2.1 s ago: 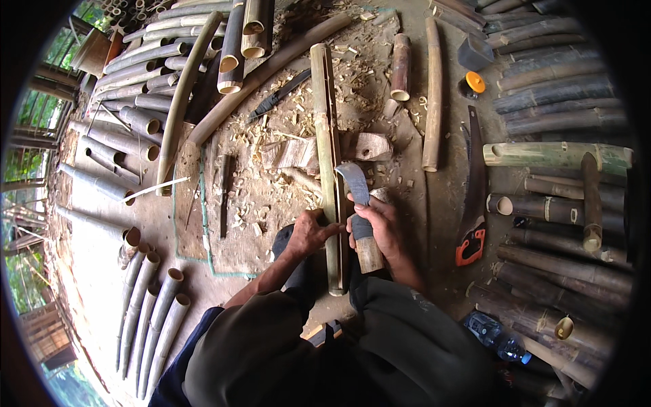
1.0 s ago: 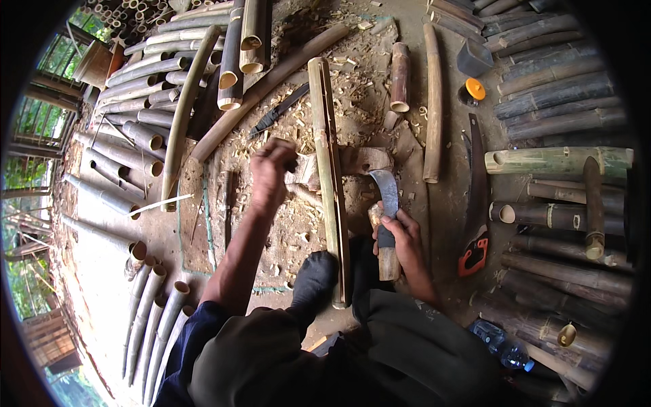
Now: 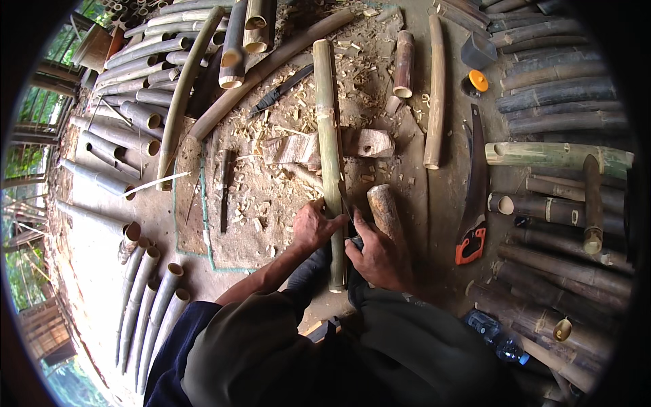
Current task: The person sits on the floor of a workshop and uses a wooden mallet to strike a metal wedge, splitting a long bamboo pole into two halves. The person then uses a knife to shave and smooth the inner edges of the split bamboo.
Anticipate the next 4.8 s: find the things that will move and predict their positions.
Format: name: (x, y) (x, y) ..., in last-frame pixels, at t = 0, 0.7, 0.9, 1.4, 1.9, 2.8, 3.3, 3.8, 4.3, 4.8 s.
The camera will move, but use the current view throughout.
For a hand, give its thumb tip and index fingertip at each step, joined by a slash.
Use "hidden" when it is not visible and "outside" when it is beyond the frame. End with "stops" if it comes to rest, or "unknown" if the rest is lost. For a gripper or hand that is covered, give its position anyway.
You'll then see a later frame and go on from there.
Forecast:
curved knife with wooden handle: (353, 232) (351, 212) (352, 212) (359, 132) (394, 197) (332, 165) (356, 177) (364, 236) (357, 231) (350, 219)
left hand: (345, 218)/(332, 210) (339, 213)/(325, 207) (343, 215)/(327, 210) (340, 218)/(329, 211) (345, 141)/(348, 124) (336, 223)/(327, 217) (341, 223)/(336, 218) (347, 226)/(333, 213) (346, 224)/(330, 216) (339, 221)/(322, 215)
right hand: (350, 243)/(357, 208) (340, 219)/(351, 202) (342, 221)/(353, 202) (343, 139)/(355, 124) (387, 199)/(387, 195) (325, 182)/(336, 151) (349, 176)/(354, 171) (359, 236)/(357, 233) (353, 230)/(350, 232) (345, 219)/(347, 211)

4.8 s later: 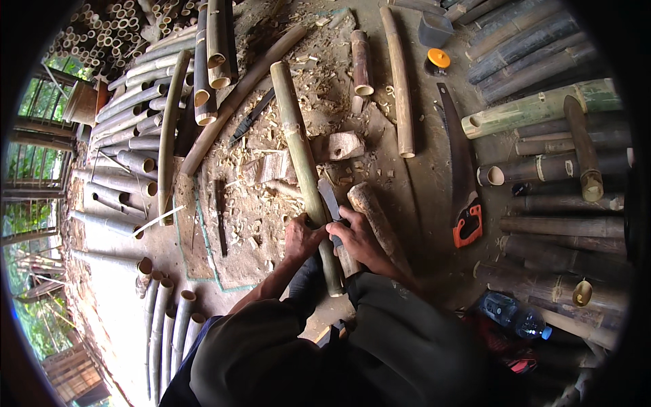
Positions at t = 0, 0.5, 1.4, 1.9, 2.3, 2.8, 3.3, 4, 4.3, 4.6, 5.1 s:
long slotted green bamboo pole: (306, 175) (308, 175) (307, 175) (307, 174) (307, 174) (309, 173) (308, 175) (307, 175) (309, 175) (310, 177) (314, 194)
curved knife with wooden handle: (336, 224) (340, 225) (346, 219) (331, 197) (327, 173) (342, 214) (346, 238) (322, 175) (332, 193) (347, 190) (339, 204)
left hand: (329, 228)/(314, 226) (332, 234)/(316, 231) (328, 237)/(323, 226) (330, 235)/(319, 228) (332, 235)/(321, 228) (323, 237)/(324, 226) (325, 237)/(324, 227) (325, 238)/(322, 227) (328, 237)/(325, 221) (326, 207)/(321, 197) (327, 217)/(320, 212)
right hand: (330, 225)/(333, 217) (332, 229)/(329, 226) (339, 225)/(341, 219) (320, 197)/(327, 191) (316, 175)/(330, 163) (335, 225)/(339, 217) (339, 247)/(342, 231) (315, 175)/(324, 166) (322, 196)/(333, 186) (338, 195)/(340, 189) (334, 207)/(333, 205)

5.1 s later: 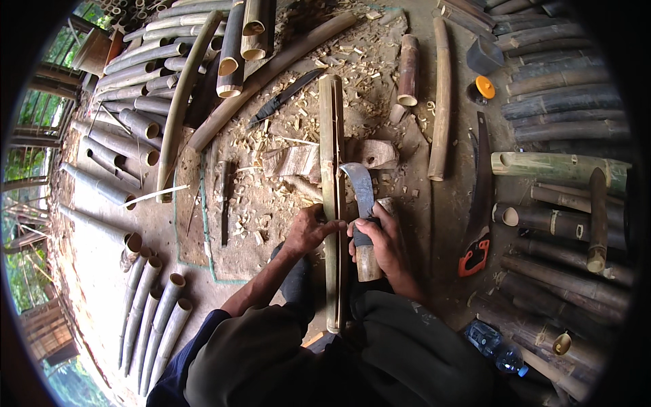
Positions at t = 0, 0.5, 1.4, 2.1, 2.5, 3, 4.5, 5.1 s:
curved knife with wooden handle: (364, 218) (362, 213) (357, 169) (377, 150) (358, 210) (342, 201) (374, 175) (360, 208)
right hand: (360, 220)/(357, 217) (361, 212)/(357, 211) (355, 161)/(352, 162) (371, 149)/(369, 146) (357, 223)/(359, 186) (334, 212)/(347, 178) (368, 172)/(364, 150) (354, 202)/(350, 193)

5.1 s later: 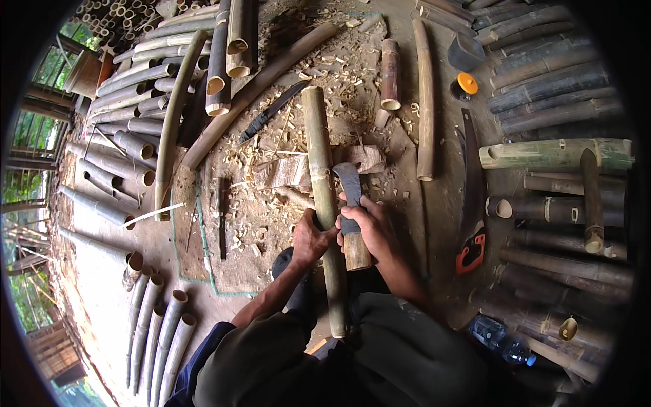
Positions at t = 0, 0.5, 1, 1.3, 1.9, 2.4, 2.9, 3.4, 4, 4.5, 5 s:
curved knife with wooden handle: (352, 214) (346, 206) (343, 166) (341, 128) (349, 207) (334, 126) (354, 241) (346, 222) (355, 175) (356, 234) (361, 195)
left hand: (342, 224)/(318, 220) (339, 228)/(317, 221) (342, 230)/(318, 227) (343, 230)/(325, 225) (333, 230)/(334, 218) (337, 232)/(337, 220) (343, 236)/(336, 228) (338, 238)/(331, 226) (345, 241)/(333, 229) (341, 238)/(335, 227) (334, 241)/(335, 227)
right hand: (345, 209)/(342, 199) (336, 202)/(335, 194) (334, 162)/(332, 163) (331, 120)/(332, 122) (340, 215)/(349, 203) (322, 127)/(336, 117) (348, 251)/(353, 232) (338, 232)/(348, 214) (339, 174)/(340, 177) (352, 232)/(346, 221) (352, 194)/(349, 176)

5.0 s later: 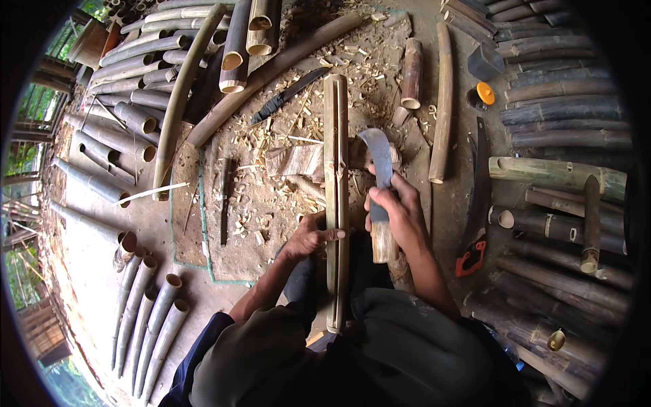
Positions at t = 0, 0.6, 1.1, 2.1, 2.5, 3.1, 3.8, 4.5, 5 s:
long slotted green bamboo pole: (337, 197) (336, 196) (337, 196) (332, 200) (337, 197) (339, 195) (339, 196) (340, 197) (351, 77)
curved knife with wooden handle: (381, 191) (366, 232) (367, 226) (349, 219) (369, 214) (361, 189) (358, 191) (409, 188) (449, 226)
left hand: (344, 235)/(345, 220) (350, 231)/(329, 220) (350, 229)/(333, 218) (340, 233)/(337, 219) (345, 236)/(343, 220) (351, 234)/(348, 219) (349, 233)/(338, 222) (351, 226)/(349, 212) (379, 190)/(361, 132)
right hand: (374, 189)/(370, 170) (360, 228)/(355, 224) (358, 224)/(355, 219) (338, 225)/(342, 211) (361, 219)/(362, 211) (354, 183)/(358, 178) (351, 191)/(357, 190) (411, 184)/(401, 169) (459, 219)/(443, 200)

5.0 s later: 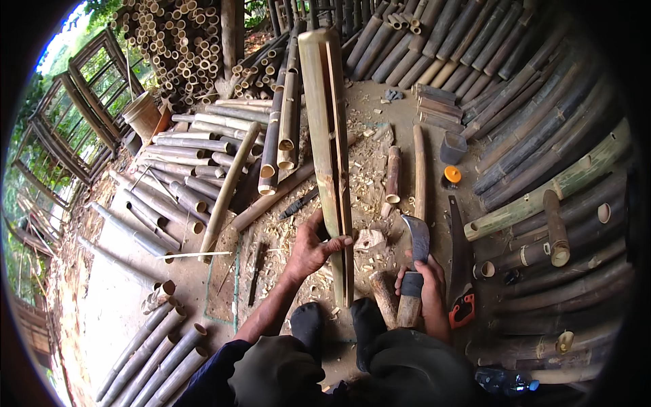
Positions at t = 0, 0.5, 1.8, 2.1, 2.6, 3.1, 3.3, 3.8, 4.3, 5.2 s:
long slotted green bamboo pole: (334, 183) (327, 213) (315, 226) (321, 236) (318, 237) (313, 231) (309, 228) (297, 220) (317, 218) (323, 216)
curved knife with wooden handle: (415, 270) (420, 272) (405, 264) (379, 197) (373, 186) (357, 244) (355, 268) (342, 255) (359, 257) hidden
left hand: (352, 241)/(343, 213) (246, 100)/(295, 86) (262, 83)/(293, 68) (271, 79)/(303, 70) (268, 80)/(302, 66) (248, 76)/(285, 68) (237, 79)/(276, 71) (228, 107)/(259, 94) (268, 92)/(295, 85) (327, 225)/(329, 220)
right hand: (419, 262)/(408, 253) (420, 267)/(407, 255) (403, 258)/(383, 244) (409, 220)/(360, 147) (407, 211)/(352, 127) (384, 258)/(349, 214) (376, 281)/(350, 247) (340, 264)/(345, 260) (348, 255)/(357, 260) (406, 308)/(415, 294)

